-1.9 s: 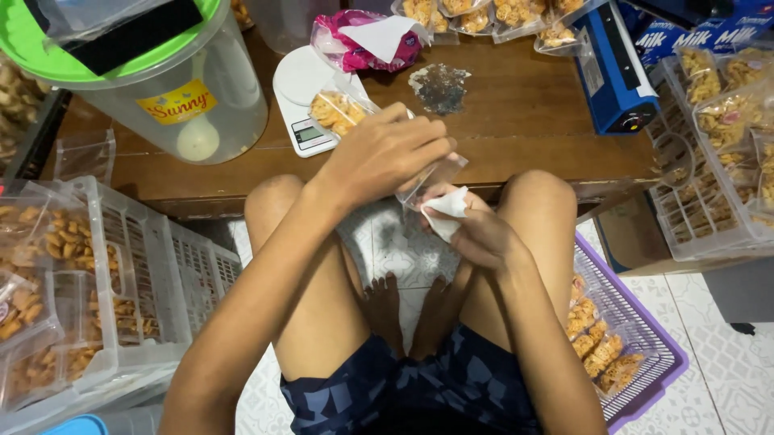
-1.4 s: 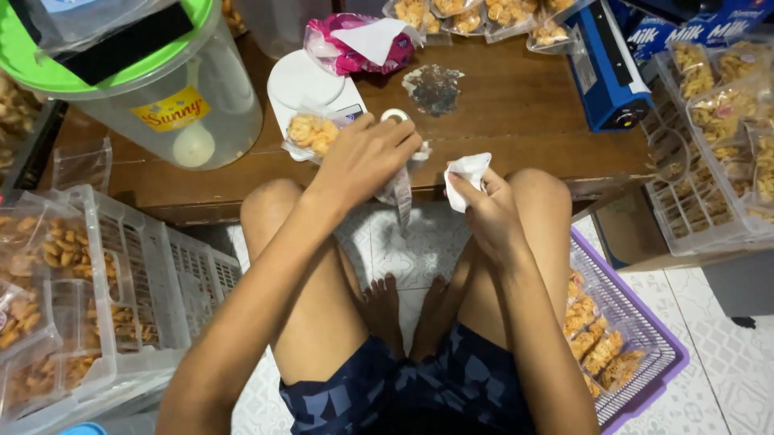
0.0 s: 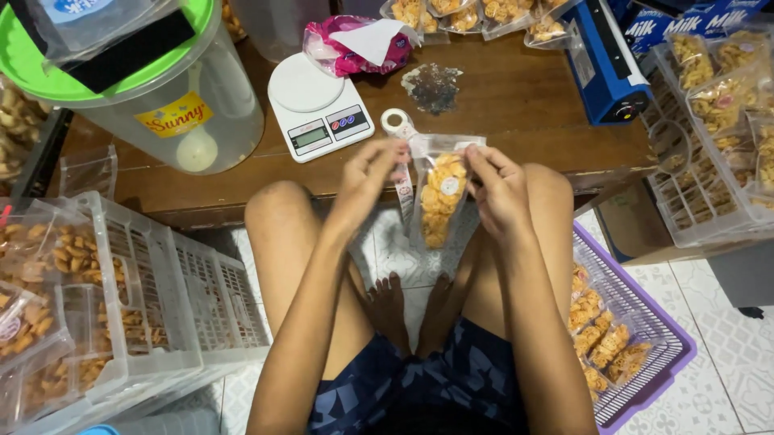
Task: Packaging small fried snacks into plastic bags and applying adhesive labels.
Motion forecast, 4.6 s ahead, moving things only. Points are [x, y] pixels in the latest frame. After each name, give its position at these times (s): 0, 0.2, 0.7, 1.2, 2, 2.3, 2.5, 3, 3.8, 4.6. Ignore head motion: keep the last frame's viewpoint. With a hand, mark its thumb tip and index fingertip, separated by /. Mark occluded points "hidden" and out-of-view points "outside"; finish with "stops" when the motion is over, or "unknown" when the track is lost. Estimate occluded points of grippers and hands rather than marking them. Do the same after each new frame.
clear bag of fried snacks: [441, 193] [430, 200] [445, 175] [591, 249] [684, 306] [673, 300] [680, 292] [629, 308] [588, 308] hidden
left hand: [394, 146]/[405, 142] [422, 155]/[429, 160] [423, 137]/[431, 133] [624, 179]/[625, 174] [719, 258]/[746, 249] [688, 252]/[716, 239] [687, 249]/[711, 237] [600, 303]/[609, 289] [557, 309]/[554, 306] [716, 375]/[743, 377]
right hand: [471, 148]/[463, 151] [457, 157]/[450, 162] [442, 236]/[468, 178] [549, 352]/[581, 271] [750, 282]/[754, 270] [723, 289]/outside [628, 303]/[714, 275] [618, 309]/[645, 312] [570, 307]/[602, 311] [694, 407]/[680, 406]

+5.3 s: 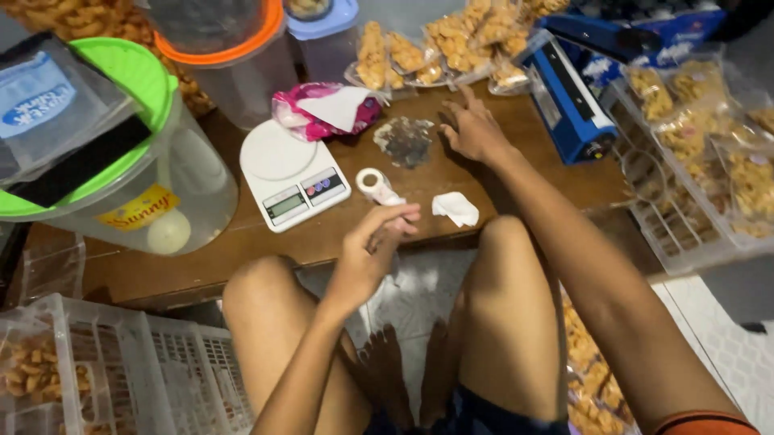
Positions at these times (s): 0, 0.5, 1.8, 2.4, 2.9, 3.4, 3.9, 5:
clear bag of fried snacks: hidden [436, 35] [203, 161] [204, 169] [234, 165] [241, 172] [244, 177] [217, 180]
crumpled white tissue: [455, 209] [455, 209] [293, 106] [284, 91] [278, 125] [259, 139] [231, 124] [183, 134]
left hand: [401, 225]/[415, 204] [407, 255]/[408, 223] [220, 159]/[187, 135] [213, 165]/[188, 144] [236, 160]/[198, 131] [205, 168]/[192, 127] [190, 177]/[199, 124] [206, 175]/[188, 132]
right hand: [445, 130]/[446, 107] [429, 85]/[418, 57] [303, 131]/[267, 80] [271, 74]/[267, 65] [265, 133]/[259, 105] [234, 144]/[276, 138] [240, 152]/[230, 152] [225, 188]/[181, 151]

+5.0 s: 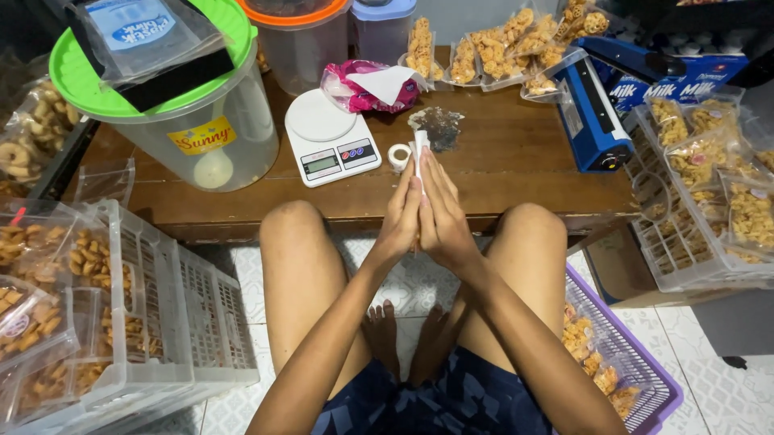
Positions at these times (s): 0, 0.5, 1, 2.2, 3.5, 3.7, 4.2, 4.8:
clear bag of fried snacks: [417, 187] [385, 171] [356, 160] [390, 176] [355, 175] [360, 177] [362, 181] [396, 193]
crumpled white tissue: [422, 151] [402, 177] [380, 207] [405, 161] [480, 151] [463, 177] [469, 181] [469, 181]
left hand: [417, 179]/[419, 153] [380, 153]/[376, 134] [331, 144]/[328, 119] [371, 157]/[387, 139] [303, 152]/[333, 126] [309, 151]/[339, 127] [313, 153]/[345, 130] [366, 156]/[395, 150]
right hand: [418, 194]/[420, 157] [396, 213]/[387, 178] [373, 247]/[369, 208] [396, 189]/[404, 148] [469, 176]/[478, 143] [435, 202]/[446, 167] [411, 261]/[403, 254] [448, 186]/[431, 181]

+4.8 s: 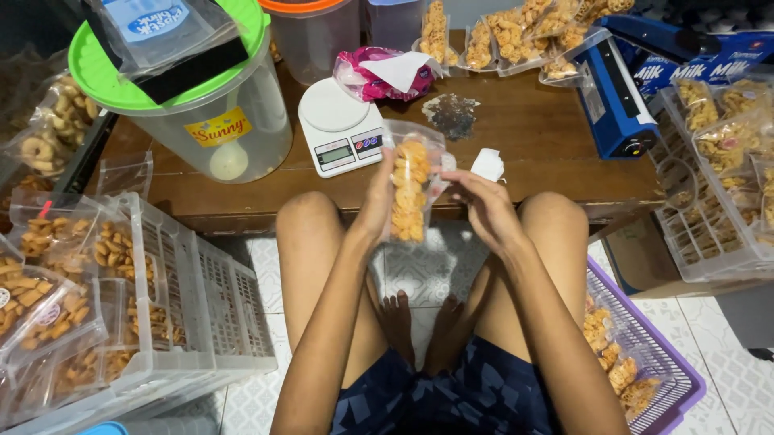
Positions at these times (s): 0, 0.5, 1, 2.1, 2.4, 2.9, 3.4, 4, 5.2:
clear bag of fried snacks: [410, 184] [405, 179] [372, 162] [372, 160] [404, 161] [424, 168] [431, 180] [434, 180] [404, 175]
left hand: [379, 146]/[409, 139] [370, 144]/[408, 136] [322, 142]/[353, 123] [325, 136]/[345, 112] [375, 140]/[383, 117] [402, 152]/[415, 132] [411, 155]/[431, 139] [446, 170]/[430, 145] [372, 148]/[380, 140]
right hand: [464, 176]/[446, 171] [439, 201]/[437, 168] [432, 227]/[435, 171] [455, 206]/[452, 193] [451, 202]/[446, 190] [448, 189]/[438, 191] [446, 186]/[435, 184] [445, 186]/[435, 189] [481, 197]/[472, 180]

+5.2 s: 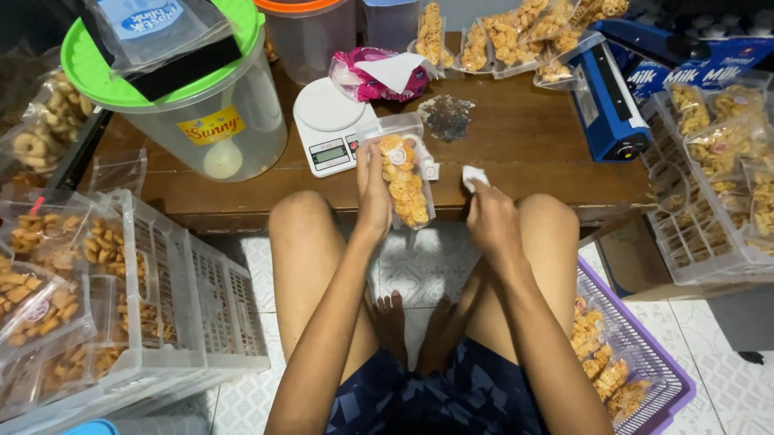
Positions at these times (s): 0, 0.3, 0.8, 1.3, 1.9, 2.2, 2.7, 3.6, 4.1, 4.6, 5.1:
clear bag of fried snacks: [403, 175] [413, 179] [413, 174] [419, 180] [424, 193] [421, 191] [428, 195] [432, 205] [403, 184] [384, 168] [411, 189]
crumpled white tissue: [474, 179] [426, 171] [432, 153] [480, 146] [453, 148] [468, 168] [467, 167] [438, 169] [411, 184] [399, 217] [418, 160]
left hand: [371, 148]/[380, 140] [396, 153]/[415, 140] [397, 148]/[416, 137] [408, 154]/[426, 136] [412, 163]/[432, 153] [432, 162]/[409, 147] [435, 163]/[413, 136] [421, 162]/[429, 135] [385, 145]/[396, 127] [346, 137]/[363, 114] [409, 146]/[417, 123]
right hand: [480, 199]/[471, 181] [432, 206]/[416, 177] [420, 195]/[418, 159] [481, 157]/[478, 139] [443, 182]/[438, 158] [493, 166]/[480, 164] [470, 170]/[467, 155] [439, 189]/[431, 165] [416, 212]/[403, 184] [418, 244]/[395, 216] [414, 198]/[405, 165]

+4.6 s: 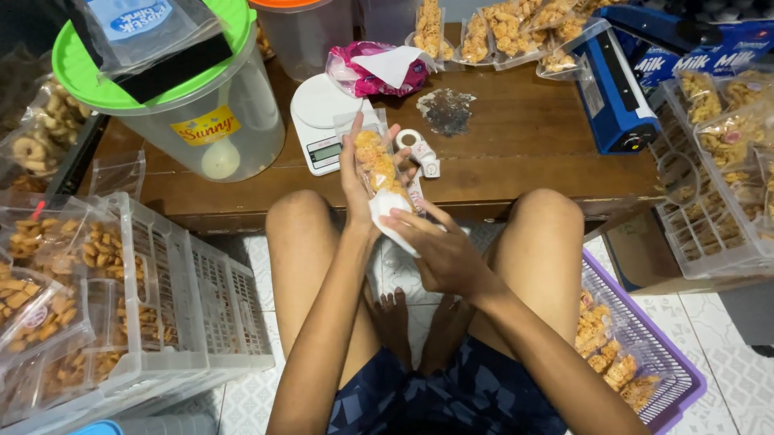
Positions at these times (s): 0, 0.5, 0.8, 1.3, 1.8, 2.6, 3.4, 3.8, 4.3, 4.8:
clear bag of fried snacks: [379, 169] [405, 191] [399, 190] [378, 171] [396, 187] [405, 192] [423, 196] [415, 191] [417, 186] [426, 180]
crumpled white tissue: [393, 219] [412, 160] [403, 157] [392, 212] [406, 159] [438, 142] [454, 165] [474, 162] [487, 165] [441, 207]
left hand: [339, 139]/[357, 115] [402, 147]/[411, 124] [379, 152]/[390, 135] [338, 141]/[366, 119] [364, 132]/[408, 135] [390, 155]/[399, 133] [406, 174]/[422, 157] [406, 169]/[415, 131] [417, 176]/[408, 132] [410, 170]/[412, 140]
right hand: [412, 245]/[388, 218] [409, 199]/[398, 166] [401, 191]/[387, 160] [403, 241]/[383, 213] [407, 191]/[394, 167] [448, 161]/[440, 140] [446, 172]/[463, 148] [478, 159]/[485, 155] [486, 171]/[480, 157] [439, 205]/[434, 200]

